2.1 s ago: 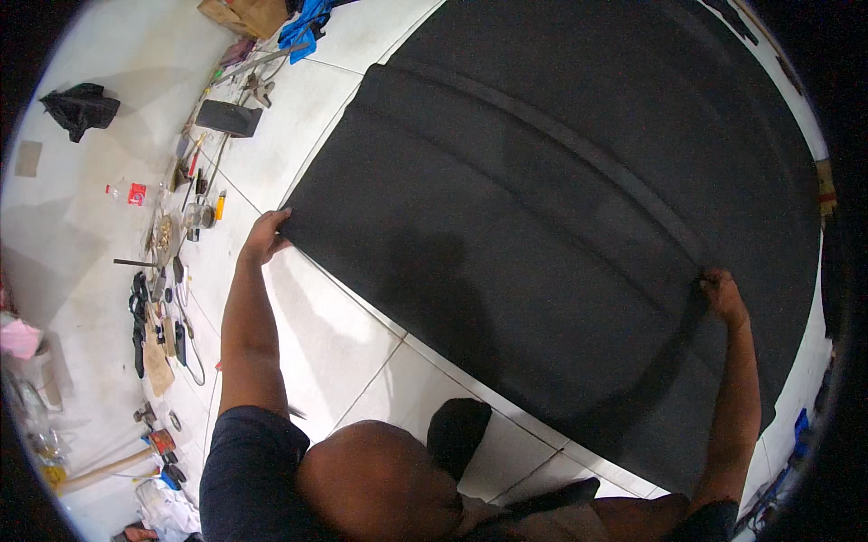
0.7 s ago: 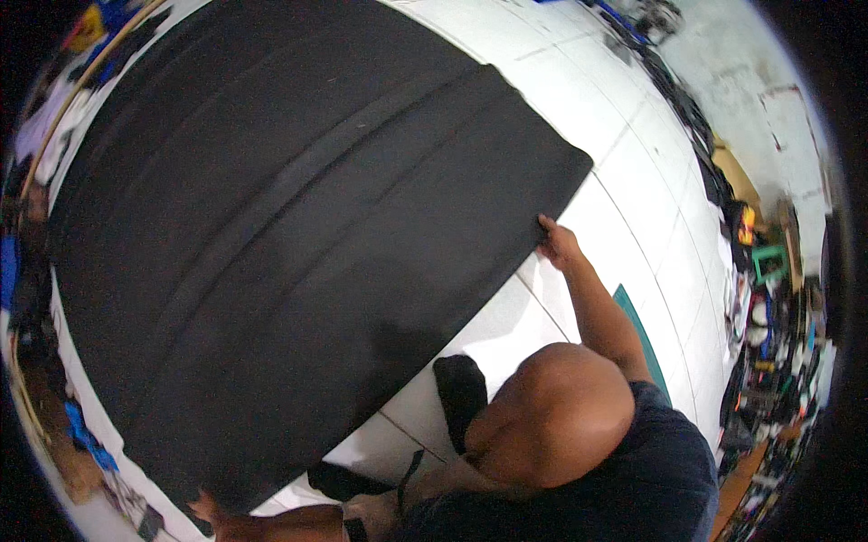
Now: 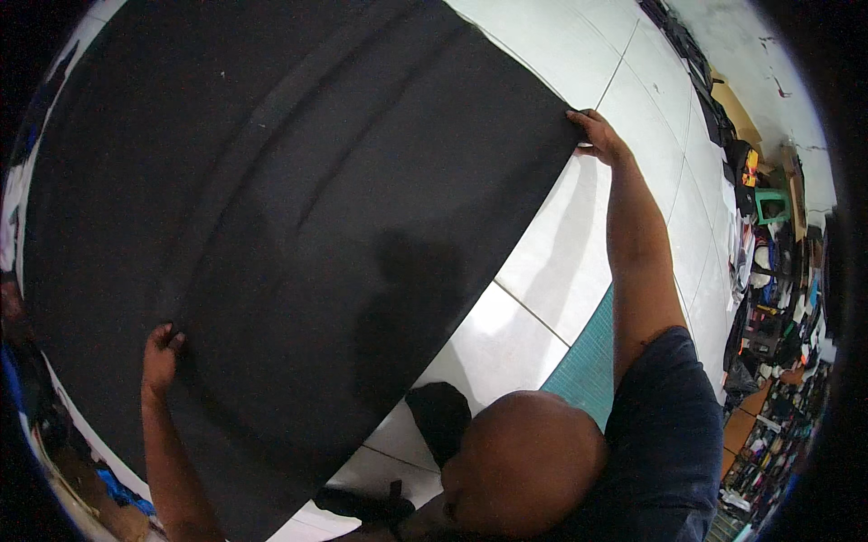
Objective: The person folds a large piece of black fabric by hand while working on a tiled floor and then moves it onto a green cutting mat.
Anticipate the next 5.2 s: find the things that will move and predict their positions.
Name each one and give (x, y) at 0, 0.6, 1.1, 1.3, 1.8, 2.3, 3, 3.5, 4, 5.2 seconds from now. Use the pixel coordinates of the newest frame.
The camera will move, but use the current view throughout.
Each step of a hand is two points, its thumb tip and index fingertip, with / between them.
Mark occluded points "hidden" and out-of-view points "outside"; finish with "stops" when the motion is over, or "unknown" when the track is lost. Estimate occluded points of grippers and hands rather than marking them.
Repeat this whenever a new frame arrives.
large black fabric: (258, 217) (252, 225) (224, 296) (199, 321) (220, 399) (143, 382) (133, 297) (137, 322) (167, 379) (173, 391)
left hand: (175, 338)/(168, 324) (183, 335)/(173, 326) (296, 518)/(303, 532) (262, 528)/(274, 518) outside (161, 487)/(161, 487) (189, 462)/(185, 470) (210, 476)/(210, 471) (235, 517)/(238, 510) (260, 530)/(273, 529)
right hand: (569, 110)/(571, 116) (564, 118)/(581, 121) (503, 239)/(517, 230) (511, 221)/(511, 214) (601, 189)/(586, 178) (282, 172)/(285, 129) (315, 221)/(339, 186) (418, 161)/(408, 159) (359, 129)/(350, 94) (333, 164)/(329, 140)

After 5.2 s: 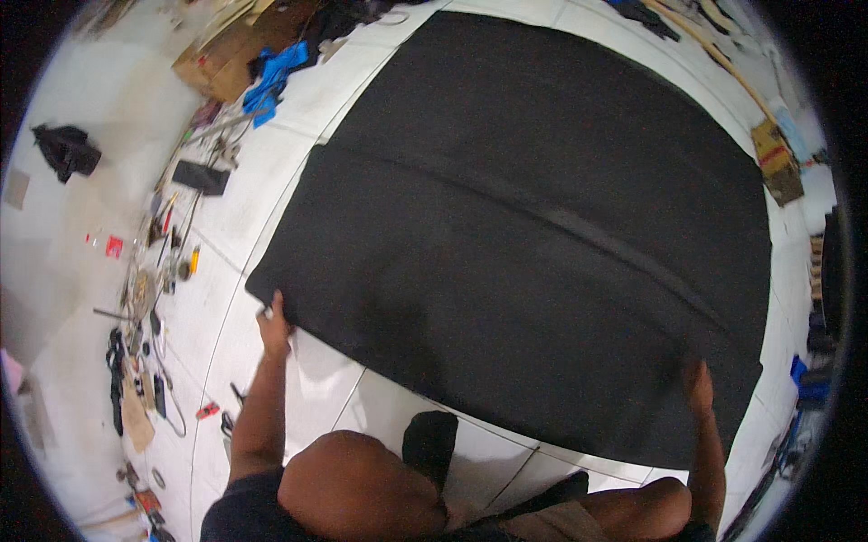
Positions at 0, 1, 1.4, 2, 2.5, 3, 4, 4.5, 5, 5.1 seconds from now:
large black fabric: (536, 237) (610, 314) (665, 317) (640, 248) (611, 216) (564, 261) (546, 271) (603, 308) (651, 343) (659, 352)
left hand: (279, 294)/(270, 305) (263, 315)/(271, 316) (299, 123)/(303, 132) (479, 266)/(472, 234) (374, 214)/(379, 219) (320, 282)/(325, 281) (257, 283)/(252, 291) (332, 341)/(336, 333) (375, 226)/(364, 214) (442, 225)/(435, 205)
right hand: (691, 373)/(698, 363) (681, 500)/(679, 497) (781, 395)/(783, 401) (666, 376)/(682, 364) (690, 390)/(679, 389) (682, 463)/(678, 467) (663, 308)/(662, 301) (664, 465)/(658, 479) (673, 469)/(661, 474) (683, 469)/(670, 477)

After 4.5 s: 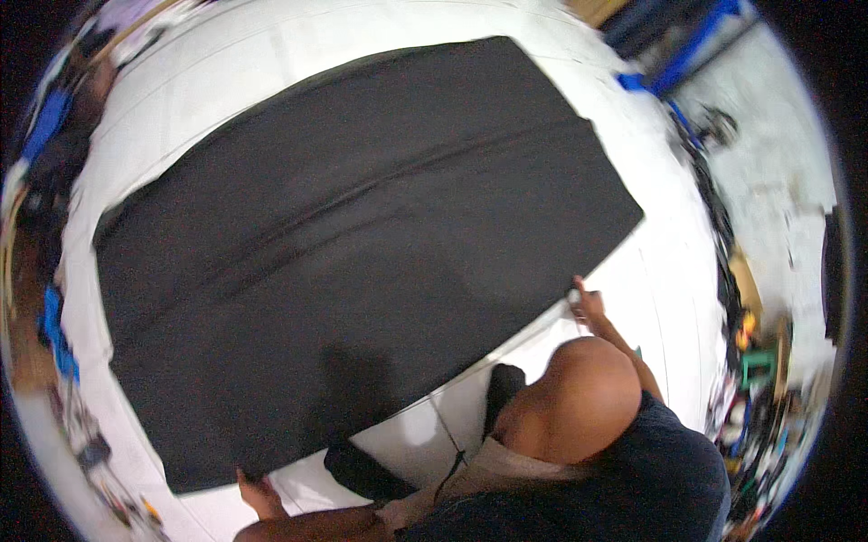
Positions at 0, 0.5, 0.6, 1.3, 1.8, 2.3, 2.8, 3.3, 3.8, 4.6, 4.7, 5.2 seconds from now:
large black fabric: (366, 251) (435, 228) (449, 226) (469, 216) (414, 232) (348, 269) (363, 280) (352, 230) (355, 219) (321, 276) (321, 294) (269, 339)
left hand: (248, 471)/(248, 462) (176, 382)/(167, 380) (199, 339)/(187, 329) (345, 224)/(337, 222) (276, 438)/(276, 442) (214, 470)/(220, 461) (117, 395)/(121, 399) (247, 352)/(214, 334) (243, 334)/(217, 317) (224, 415)/(225, 409) (211, 439)/(213, 432) (181, 460)/(185, 465)
right hand: (574, 280)/(586, 289) (591, 268)/(587, 280) (602, 256)/(600, 271) (630, 262)/(631, 271) (581, 308)/(584, 316) (599, 293)/(595, 294) (626, 157)/(623, 156) (461, 256)/(466, 218) (449, 245)/(453, 209) (569, 235)/(559, 236) (581, 231)/(571, 233) (399, 181)/(387, 160)

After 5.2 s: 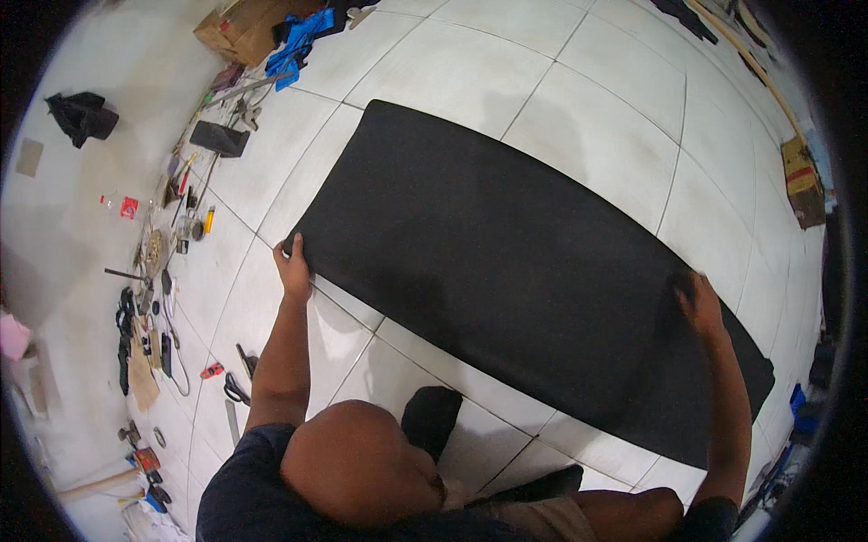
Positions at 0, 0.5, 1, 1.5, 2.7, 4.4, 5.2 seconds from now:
large black fabric: (513, 271) (493, 264) (574, 294) (587, 302) (672, 430) (668, 423) (668, 423)
left hand: (299, 235)/(292, 239) (293, 245)/(291, 253) (397, 311)/(404, 309) (345, 188)/(340, 187) (702, 320)/(704, 307) (694, 336)/(703, 318) (695, 336)/(703, 319)
right hand: (683, 294)/(690, 271) (630, 232)/(631, 219) (693, 332)/(700, 310) (621, 513)/(616, 520) (657, 511)/(648, 511) (691, 471)/(690, 466) (694, 463)/(693, 464)

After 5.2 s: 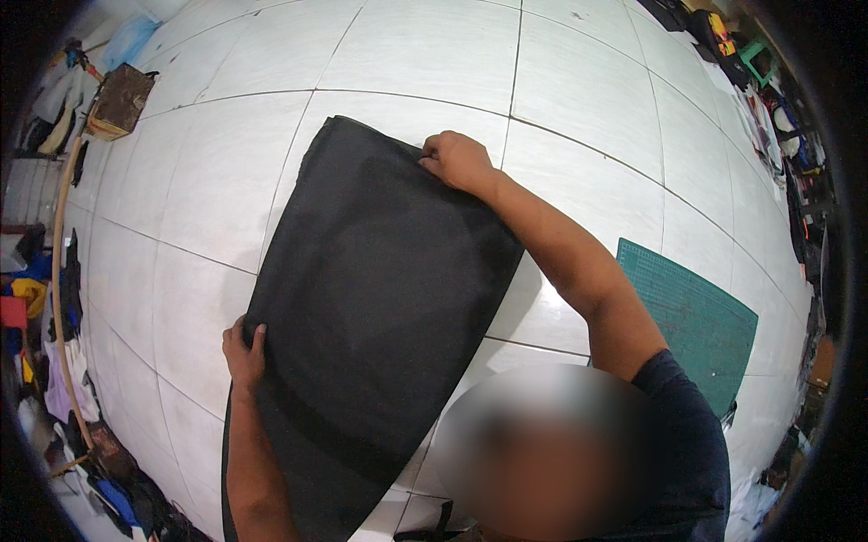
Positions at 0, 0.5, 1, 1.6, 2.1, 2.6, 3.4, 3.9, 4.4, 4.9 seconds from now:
large black fabric: (366, 301) (367, 307) (368, 309) (366, 307) (368, 306) (371, 301) (351, 352) (321, 449) (318, 443) (336, 451)
left hand: (259, 328)/(242, 317) (258, 333)/(242, 319) (256, 335)/(242, 320) (251, 330)/(244, 322) (257, 333)/(247, 325) (261, 350)/(239, 341) (278, 477)/(271, 471) outside/(353, 539) outside/(341, 541) outside
right hand: (425, 162)/(431, 154) (426, 153)/(436, 151) (427, 150)/(439, 147) (411, 150)/(422, 148) (418, 143)/(431, 144) (527, 173)/(535, 183) (523, 200)/(532, 184) (515, 195)/(516, 199) (463, 295)/(458, 290) (445, 306)/(458, 297)

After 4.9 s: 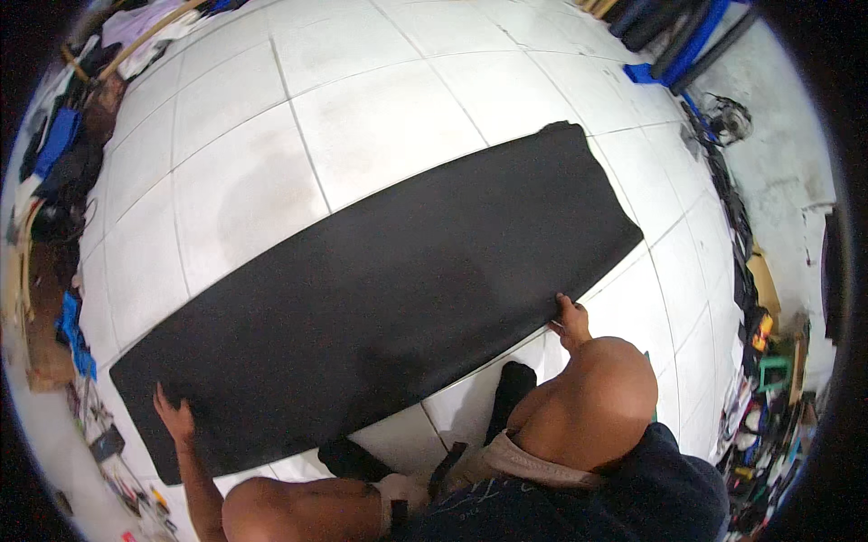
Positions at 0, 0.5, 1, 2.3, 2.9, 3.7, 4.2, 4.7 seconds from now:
large black fabric: (387, 309) (375, 305) (350, 318) (303, 213) (341, 198) (405, 261) (426, 258) (418, 296)
left hand: (182, 399)/(157, 383) (183, 330)/(173, 313) (189, 338)/(178, 319) (198, 318)/(194, 312) (273, 249)/(269, 250) (353, 345)/(341, 335) (354, 359)/(345, 347) (362, 415)/(332, 368)
right hand: (562, 296)/(560, 302) (558, 312)/(557, 312) (561, 312)/(560, 309) (414, 94)/(450, 77) (421, 305)/(443, 301) (543, 364)/(547, 335) (528, 379)/(538, 346) (527, 370)/(535, 338)

